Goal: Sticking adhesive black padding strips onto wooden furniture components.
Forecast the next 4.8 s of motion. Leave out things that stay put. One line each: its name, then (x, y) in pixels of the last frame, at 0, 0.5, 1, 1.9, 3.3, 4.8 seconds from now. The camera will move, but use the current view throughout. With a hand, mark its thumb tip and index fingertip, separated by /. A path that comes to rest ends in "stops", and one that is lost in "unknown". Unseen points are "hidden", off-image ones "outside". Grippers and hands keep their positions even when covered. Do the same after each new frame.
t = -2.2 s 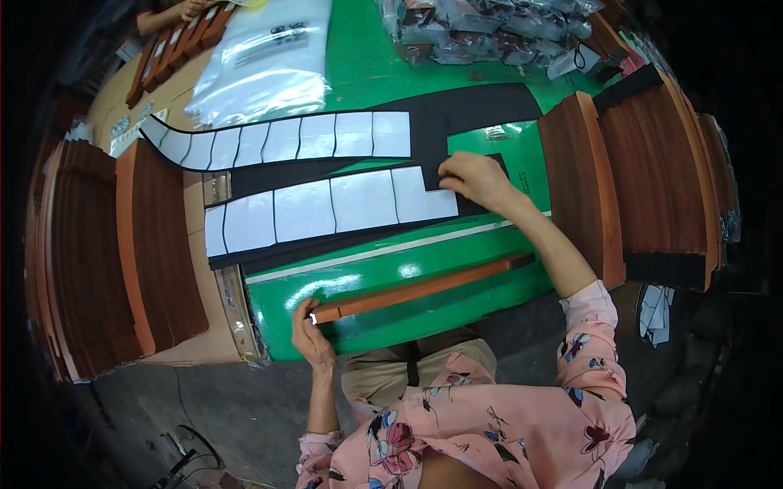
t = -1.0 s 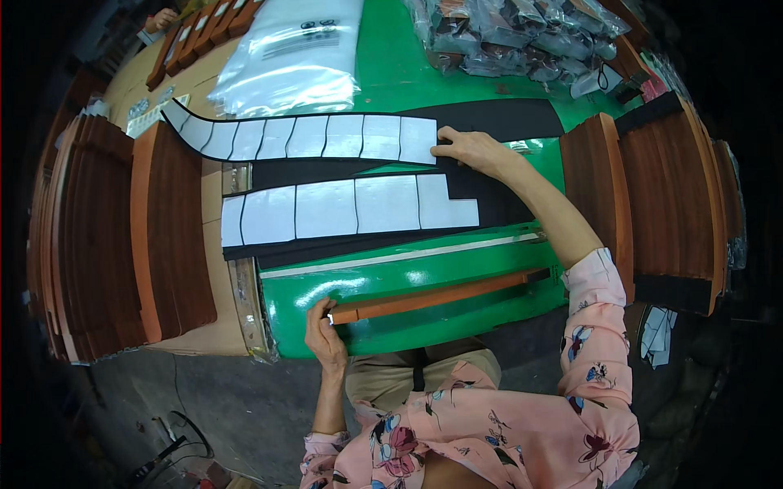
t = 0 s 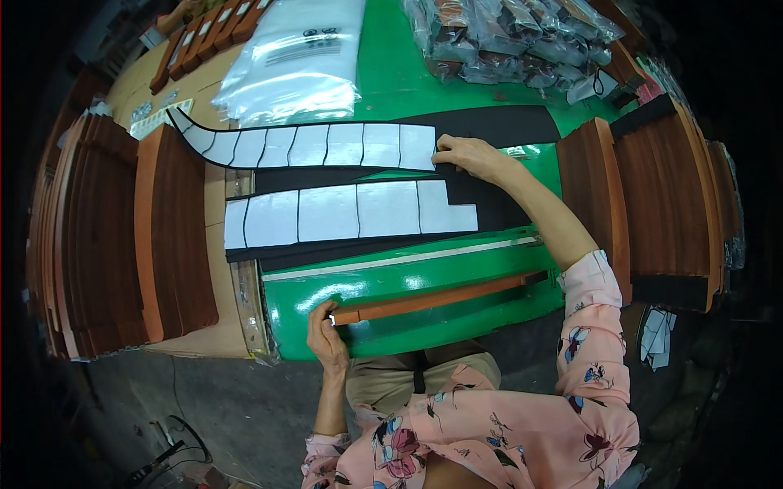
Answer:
wood-grain furniture leg panel: (438, 299) (438, 298) (438, 298) (437, 297) (427, 325) (451, 295)
small black adhesive pad: hidden hidden (443, 159) (441, 159) hidden (369, 323)
right hand: (460, 164)/(438, 160) (462, 168)/(440, 164) (465, 167)/(445, 159) (448, 164)/(441, 155) (404, 335)/(385, 292) (384, 331)/(380, 316)

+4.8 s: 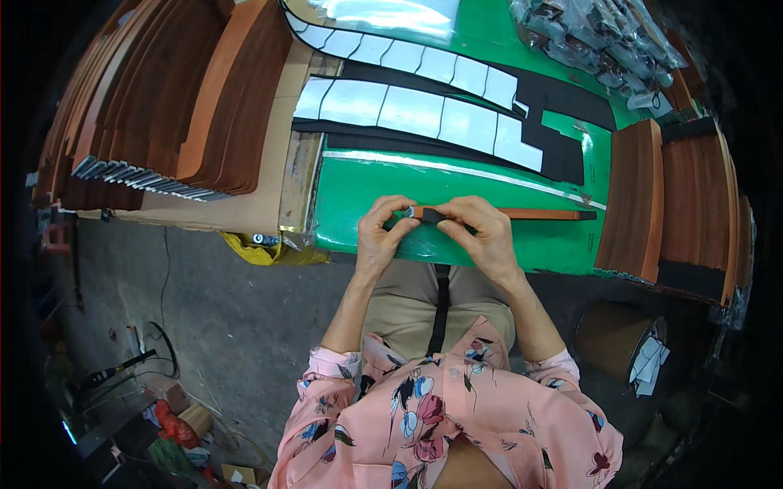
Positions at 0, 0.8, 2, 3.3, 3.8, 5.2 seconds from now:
wood-grain furniture leg panel: (511, 214) (505, 212) (515, 213) (502, 210) (482, 214) (498, 230)
wood-grain furniture leg panel: (235, 100) (235, 100) (235, 100) (235, 100) (235, 100) (471, 208)
small black adhesive pad: (431, 215) (425, 215) (424, 214) (396, 195) hidden hidden
left hand: (416, 221)/(411, 204) (422, 223)/(416, 206) (411, 227)/(421, 210) (387, 204)/(387, 185) (328, 202)/(345, 184) (418, 216)/(388, 171)
right hand: (444, 227)/(444, 210) (438, 223)/(438, 209) (439, 226)/(435, 214) (572, 229)/(578, 215) (576, 257)/(570, 244) (538, 268)/(535, 204)

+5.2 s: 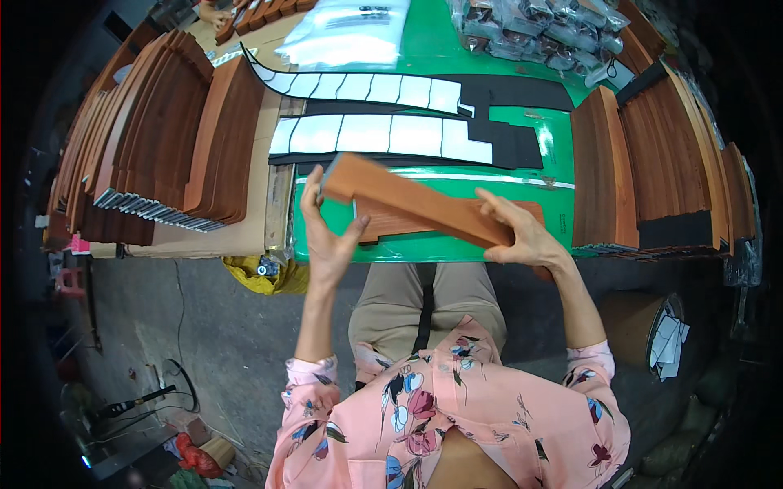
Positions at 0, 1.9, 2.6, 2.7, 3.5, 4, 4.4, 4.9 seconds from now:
wood-grain furniture leg panel: (422, 205) (445, 209) (433, 201) (433, 201) (459, 206) stops
small black adhesive pad: hidden (474, 119) (386, 248) (390, 260) (378, 205) (372, 210) stops
left hand: (369, 218)/(335, 183) (380, 227)/(368, 208) (373, 258)/(372, 242) (373, 267)/(374, 254) (371, 219)/(368, 202) stops
right hand: (492, 249)/(481, 190) (479, 110)/(473, 114) (399, 249)/(392, 232) (400, 264)/(392, 249) (388, 215)/(384, 198) stops

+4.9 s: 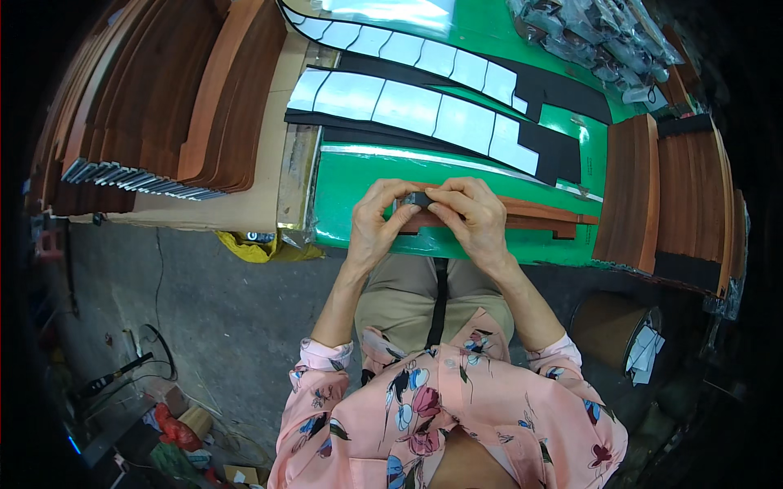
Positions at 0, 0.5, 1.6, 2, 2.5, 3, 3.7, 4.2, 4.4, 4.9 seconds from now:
wood-grain furniture leg panel: (511, 209) (513, 208) (490, 207) (504, 207) (505, 210) (488, 206) (487, 211) (484, 207) stops
small black adhesive pad: (417, 199) (415, 202) (417, 199) (411, 201) (411, 204) (374, 190) (390, 196) (398, 189) (394, 189) (391, 189)
small black adhesive pad: hidden hidden hidden (518, 136) (518, 134) (576, 179) (579, 210) (565, 218) stops
left hand: (417, 208)/(418, 188) (407, 206)/(410, 190) (405, 209)/(414, 195) (406, 210)/(403, 188) (403, 211)/(403, 193) (363, 198)/(366, 181) (550, 225)/(554, 210) stops
right hand: (435, 208)/(434, 193) (428, 210)/(427, 192) (490, 187)/(485, 171) (523, 150)/(525, 141) (528, 146)/(530, 148) (581, 184)/(570, 175) (581, 220)/(576, 207) (570, 227)/(573, 214) stops

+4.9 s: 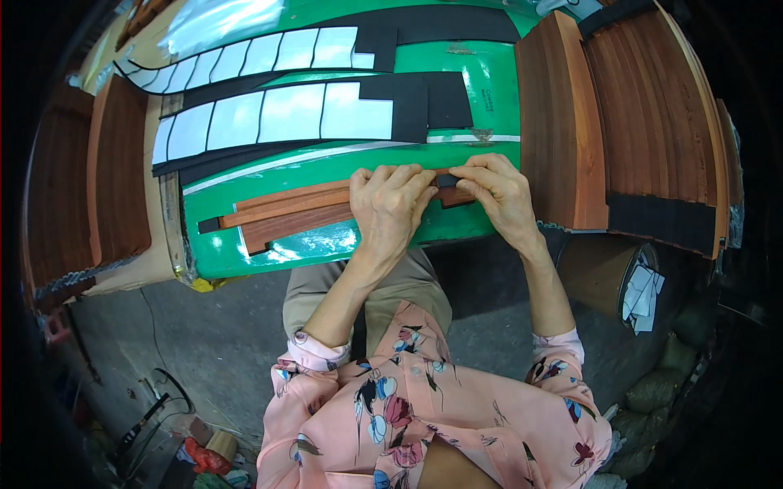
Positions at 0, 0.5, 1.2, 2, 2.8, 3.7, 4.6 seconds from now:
wood-grain furniture leg panel: (328, 198) (328, 199) (328, 197) (331, 196) (361, 180) (364, 182) (366, 203)
wood-grain furniture leg panel: (119, 169) (119, 169) (119, 169) (119, 169) (119, 169) (101, 173) (319, 212)
left hand: (431, 190)/(430, 175) (432, 189)/(429, 176) (432, 188)/(429, 172) (420, 199)/(444, 178) (250, 242)/(242, 230) (97, 191)/(81, 181) (240, 232)/(189, 196)
right hand: (460, 188)/(457, 171) (459, 183)/(457, 169) (457, 187)/(455, 170) (469, 163)/(462, 151) (485, 185)/(487, 164) (477, 192)/(469, 186) (389, 209)/(371, 177)

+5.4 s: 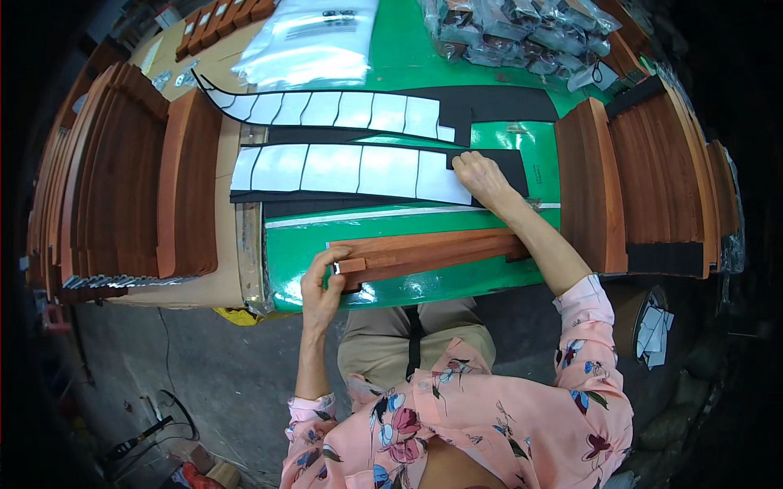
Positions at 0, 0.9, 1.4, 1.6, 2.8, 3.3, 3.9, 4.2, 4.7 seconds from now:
wood-grain furniture leg panel: (438, 249) (446, 253) (446, 253) (446, 253) (427, 254) (413, 252) stops
small black adhesive pad: (453, 161) (475, 168) (417, 310) (416, 326) (529, 245) (513, 240) stops
left hand: (349, 271)/(343, 254) (331, 192)/(335, 182) (414, 323)/(405, 306) (420, 339)/(412, 321) (455, 260)/(460, 237) (500, 246)/(500, 235) unknown
right hand: (466, 171)/(464, 170) (482, 158)/(476, 162) (432, 319)/(434, 310) (432, 334)/(432, 322) (537, 253)/(536, 239) (526, 244)/(522, 231) stops

